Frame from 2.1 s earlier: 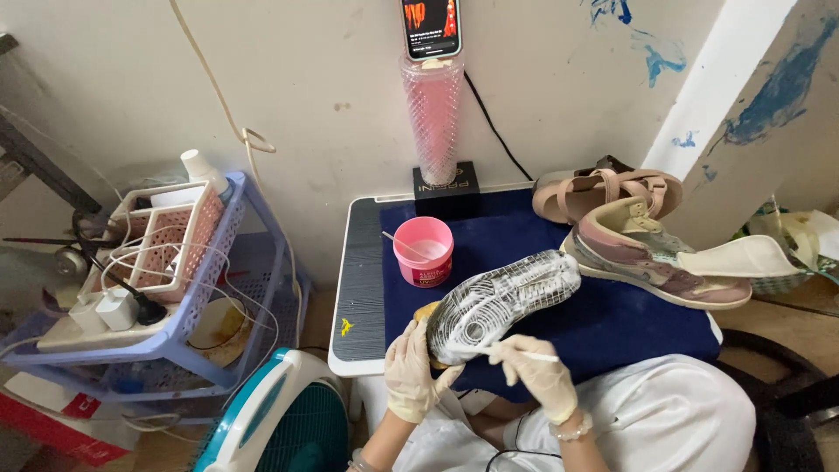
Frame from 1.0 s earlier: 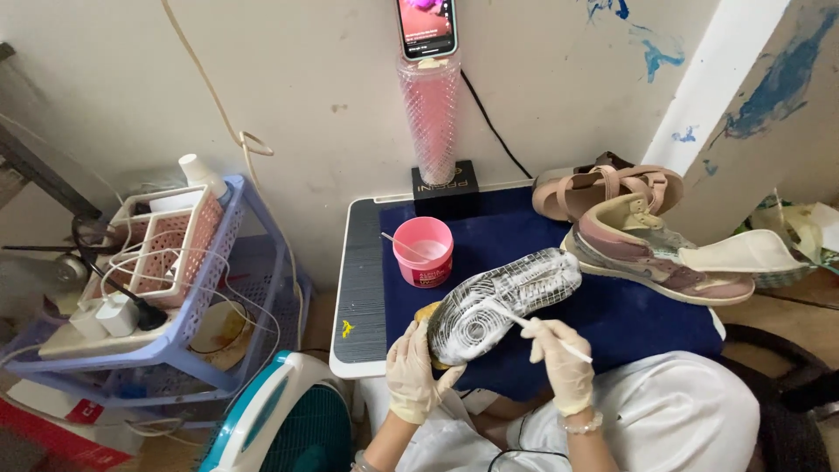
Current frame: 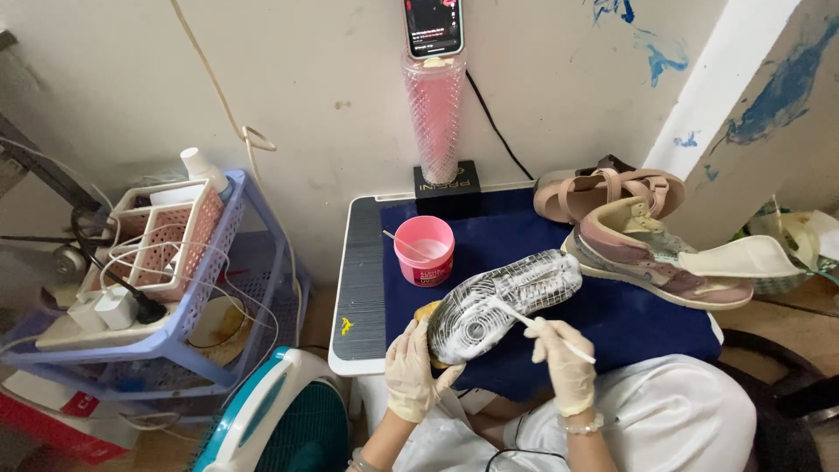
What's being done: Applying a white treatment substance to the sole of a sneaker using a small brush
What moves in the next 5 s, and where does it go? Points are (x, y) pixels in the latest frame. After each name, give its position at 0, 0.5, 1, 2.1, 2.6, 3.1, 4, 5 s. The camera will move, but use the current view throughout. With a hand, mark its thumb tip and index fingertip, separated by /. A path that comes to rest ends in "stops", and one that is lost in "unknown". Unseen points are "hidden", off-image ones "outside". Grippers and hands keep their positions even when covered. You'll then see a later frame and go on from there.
white toothbrush: (541, 330) (539, 330) (540, 329) (527, 344) (532, 336) stops
right hand: (537, 321)/(525, 335) (536, 321)/(524, 336) (535, 320)/(524, 336) (509, 334)/(502, 352) (524, 327)/(512, 343) stops

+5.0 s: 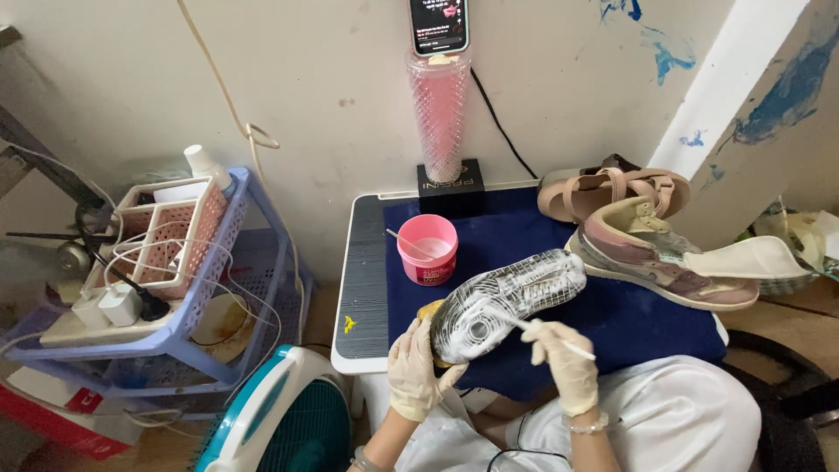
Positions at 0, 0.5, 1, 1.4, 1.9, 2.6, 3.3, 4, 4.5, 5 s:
white toothbrush: (540, 332) (539, 334) (535, 334) (515, 346) (516, 345) (546, 328) (499, 347) (566, 316) (584, 313) (591, 310)
right hand: (534, 323)/(522, 340) (532, 325)/(521, 342) (530, 325)/(517, 341) (510, 336)/(502, 354) (510, 336)/(503, 354) (542, 320)/(528, 335) (498, 342)/(488, 355) (563, 309)/(545, 321) (585, 305)/(565, 318) (591, 300)/(570, 313)

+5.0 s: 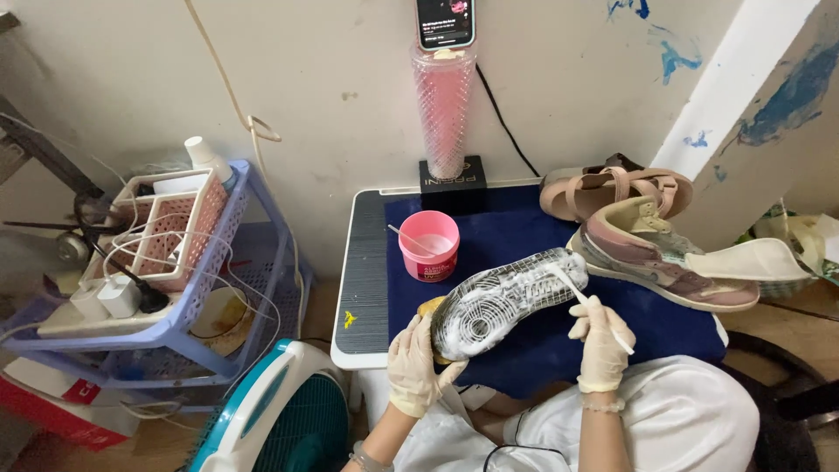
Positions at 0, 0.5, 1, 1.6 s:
white toothbrush: (593, 309) (603, 311) (588, 312) (531, 330)
right hand: (593, 299)/(571, 312) (602, 302)/(578, 313) (588, 303)/(567, 317) (534, 321)/(523, 342)

